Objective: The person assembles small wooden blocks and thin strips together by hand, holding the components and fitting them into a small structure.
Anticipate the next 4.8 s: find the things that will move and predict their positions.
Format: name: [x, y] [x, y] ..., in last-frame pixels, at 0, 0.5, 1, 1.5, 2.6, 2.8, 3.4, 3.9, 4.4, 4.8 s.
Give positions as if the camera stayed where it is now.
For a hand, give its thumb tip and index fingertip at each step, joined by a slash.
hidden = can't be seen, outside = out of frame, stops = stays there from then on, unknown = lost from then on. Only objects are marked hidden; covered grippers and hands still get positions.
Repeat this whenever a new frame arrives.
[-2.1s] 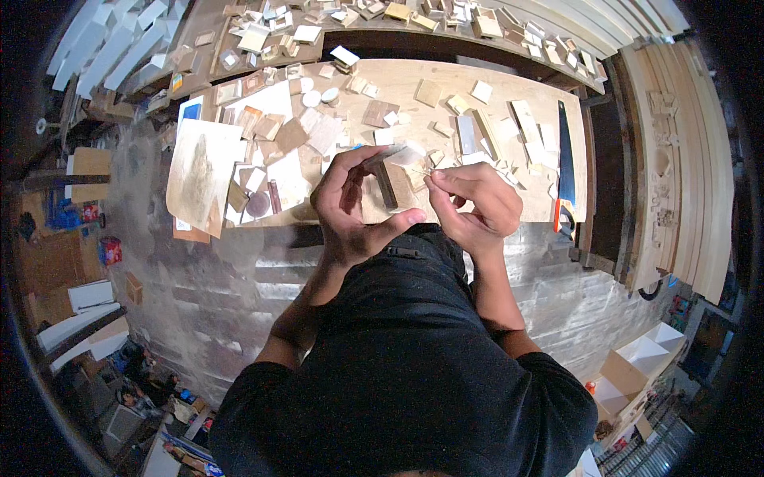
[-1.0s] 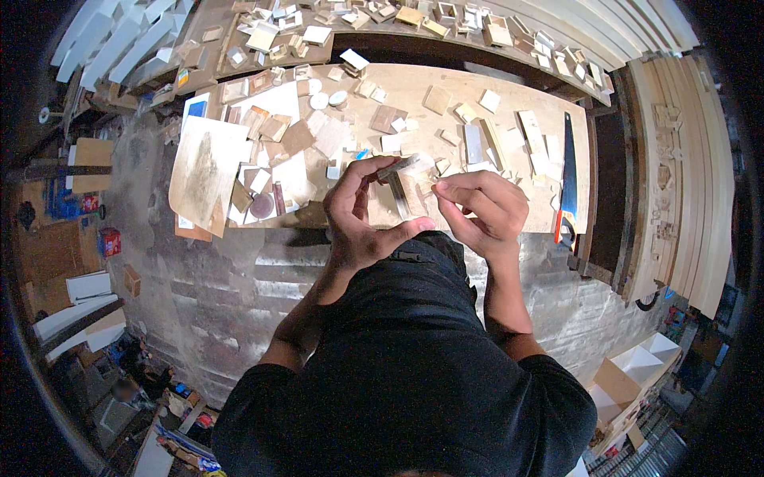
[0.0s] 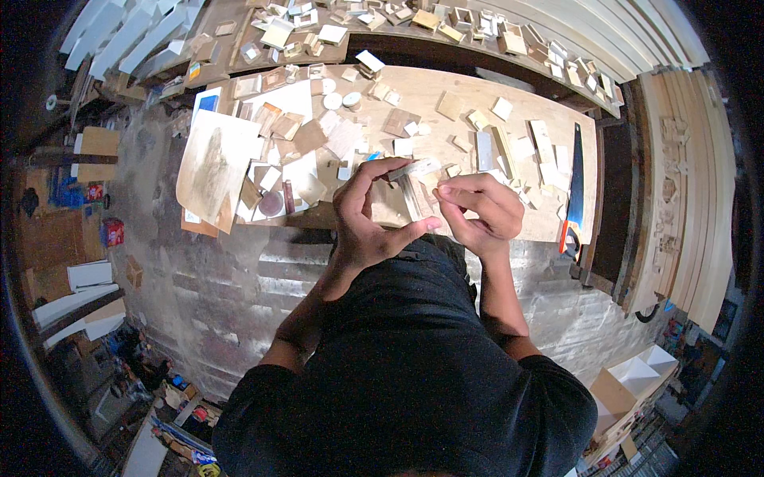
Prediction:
small wooden block assembly: [414, 190] [411, 190] [409, 188] [406, 187] [410, 183] [411, 182] [413, 178] [415, 179] [415, 175] [420, 174]
thin wooden stick: [433, 188] [423, 182] [422, 183] [426, 190] [431, 186] [426, 180] [426, 175] [426, 174] [430, 174] [432, 168]
left hand: [431, 220]/[402, 162] [420, 213]/[408, 162] [418, 213]/[407, 162] [417, 230]/[398, 161] [418, 220]/[400, 160] [419, 219]/[401, 161] [426, 215]/[404, 159] [431, 210]/[406, 158] [429, 201]/[408, 156] [436, 205]/[411, 157]
right hand: [443, 195]/[447, 193] [438, 194]/[437, 186] [442, 196]/[441, 190] [442, 195]/[444, 193] [442, 190]/[449, 188] [440, 189]/[444, 187] [437, 184]/[441, 181] [441, 182]/[444, 177] [442, 177]/[446, 176] [446, 174]/[449, 170]

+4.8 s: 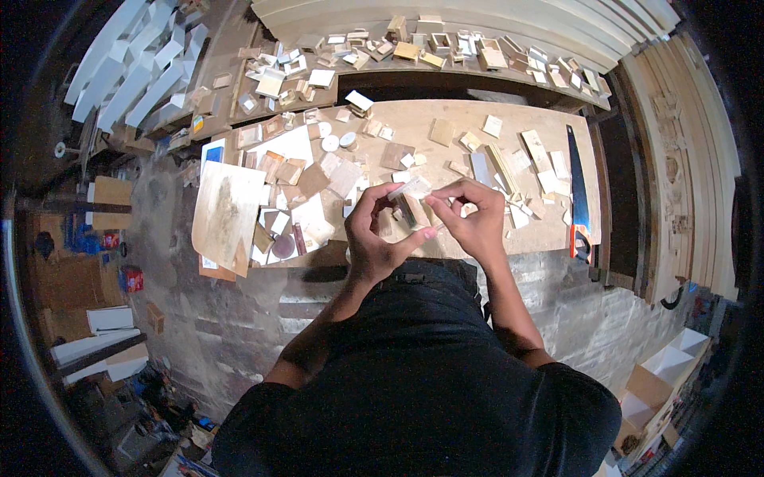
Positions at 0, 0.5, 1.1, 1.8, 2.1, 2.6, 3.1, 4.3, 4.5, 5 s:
small wooden block assembly: [412, 204] [402, 200] [399, 186] [375, 179] [373, 185] [389, 177] [381, 175] [380, 172] [381, 165] [373, 171]
left hand: [431, 231]/[402, 189] [418, 218]/[396, 178] [418, 195]/[383, 168] [404, 188]/[357, 169] [401, 196]/[352, 175] [368, 204]/[357, 167] [353, 185]/[350, 167] [367, 187]/[355, 167] [392, 195]/[359, 154] [393, 189]/[358, 158]
right hand: [437, 200]/[440, 197] [424, 197]/[426, 192] [466, 218]/[471, 206] [414, 200]/[406, 199] [396, 209]/[397, 178] [397, 199]/[400, 170] [391, 197]/[387, 170] [389, 192]/[389, 170] [388, 189]/[389, 169] [392, 192]/[390, 178]

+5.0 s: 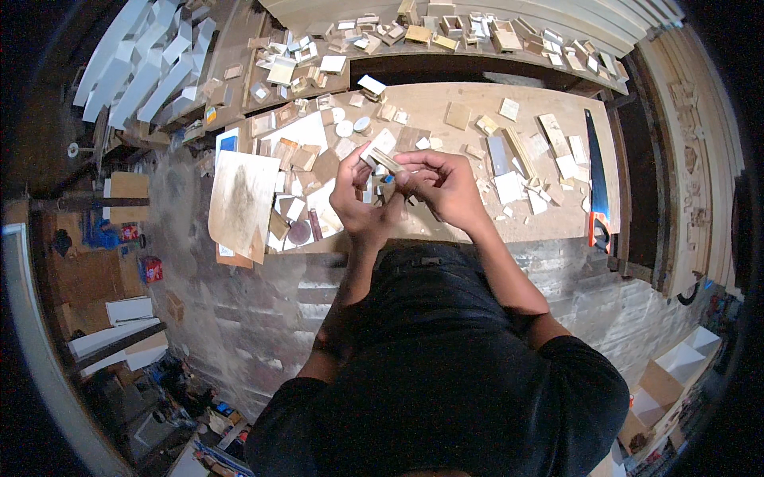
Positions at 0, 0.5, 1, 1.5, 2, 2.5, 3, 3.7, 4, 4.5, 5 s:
small wooden block assembly: [382, 156] [362, 172] [378, 202] [417, 220] [406, 222] [372, 222] [387, 228] [422, 207] [426, 208] [393, 217] [395, 214]
small flat wooden panel: [475, 151] [475, 151] [475, 151] [475, 151] [475, 151] [475, 151] [472, 153] [481, 189] [475, 191] [487, 171] [478, 180]
left hand: [403, 174]/[366, 144] [356, 190]/[364, 169] [372, 218]/[369, 192] [414, 239]/[408, 207] [387, 246]/[398, 210] [364, 244]/[361, 215] [387, 247]/[376, 219] [443, 219]/[403, 195] [447, 218]/[410, 191] [415, 227]/[381, 207] [417, 223]/[381, 205]
right hand: [402, 177]/[400, 163] [489, 149]/[496, 146] [474, 160]/[475, 148] [443, 149]/[433, 142] [458, 149]/[457, 141] [498, 168]/[498, 156] [474, 159]/[473, 153] [479, 207]/[471, 188] [477, 200]/[474, 187] [482, 181]/[492, 165] [473, 195]/[478, 172]

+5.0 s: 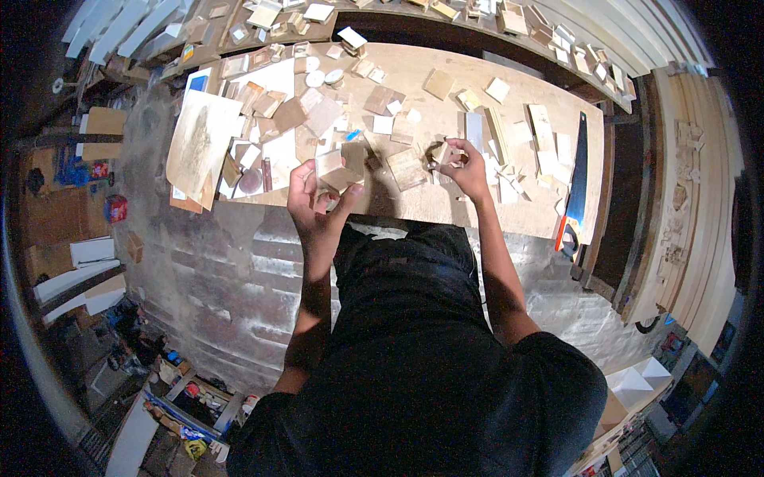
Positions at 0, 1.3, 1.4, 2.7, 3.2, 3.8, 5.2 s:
small wooden block assembly: [337, 173] [414, 156] [418, 156] [438, 156] [434, 152] [437, 151] [442, 153]
small flat wooden panel: [443, 153] [448, 167] [449, 168] [463, 167] [462, 166] [465, 166] [468, 169]
left hand: [358, 186]/[324, 161] [442, 183]/[398, 137] [445, 182]/[400, 134] [447, 178]/[429, 129] [456, 180]/[421, 116] [457, 176]/[429, 118] [453, 174]/[430, 116]
right hand: [438, 169]/[448, 146] [465, 156]/[443, 174] [464, 157]/[446, 173] [481, 147]/[461, 174] [478, 151]/[464, 165] [480, 150]/[460, 160] [485, 146]/[461, 158]

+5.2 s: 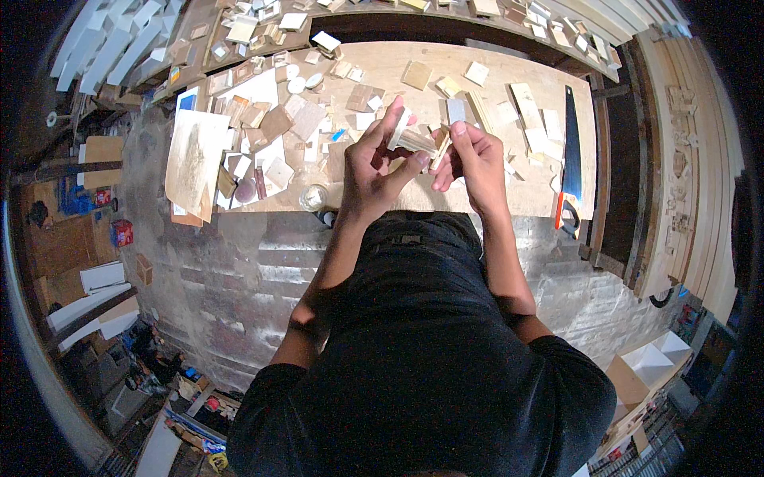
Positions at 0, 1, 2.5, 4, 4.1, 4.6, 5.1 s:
small wooden block assembly: [412, 136] [414, 138] [416, 137] [383, 136] [388, 137] stops
small flat wooden panel: [442, 149] [446, 144] [449, 147] [435, 184] stops
left hand: [425, 155]/[397, 103] [430, 159]/[399, 98] [432, 159]/[406, 101] [399, 156]/[370, 103] [402, 158]/[373, 104] stops
right hand: [454, 124]/[435, 139] [463, 126]/[437, 135] [465, 127]/[444, 132] [443, 182]/[447, 184] [442, 182]/[447, 183] [451, 174]/[457, 175] [437, 191]/[437, 179]

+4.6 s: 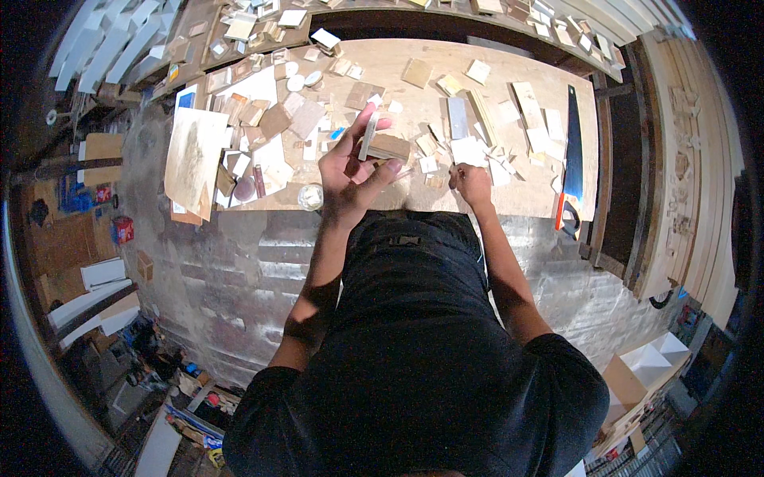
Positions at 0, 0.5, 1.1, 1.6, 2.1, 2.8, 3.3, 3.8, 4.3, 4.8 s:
small wooden block assembly: [382, 142] [386, 142] [388, 123] [369, 107] [359, 95] [350, 84] [345, 90] [354, 81] stops
small flat wooden panel: [434, 181] [432, 182] [429, 124] [417, 113] [412, 103] [413, 92] [418, 99] [412, 88] [401, 87] [400, 84]
left hand: [398, 163]/[370, 109] [402, 163]/[371, 106] [406, 149]/[365, 81] [387, 132]/[350, 65] [375, 120]/[335, 54] [372, 109]/[311, 37] [369, 127]/[306, 25] [366, 112]/[327, 37] [361, 101]/[330, 44] [364, 98]/[326, 50]
right hand: [451, 173]/[456, 174] [436, 190]/[437, 178] [427, 151]/[433, 122] [405, 142]/[423, 112] [397, 133]/[415, 105] [393, 124]/[418, 99] [391, 133]/[419, 101] [401, 120]/[414, 94] [394, 111]/[407, 87] [396, 109]/[407, 87]

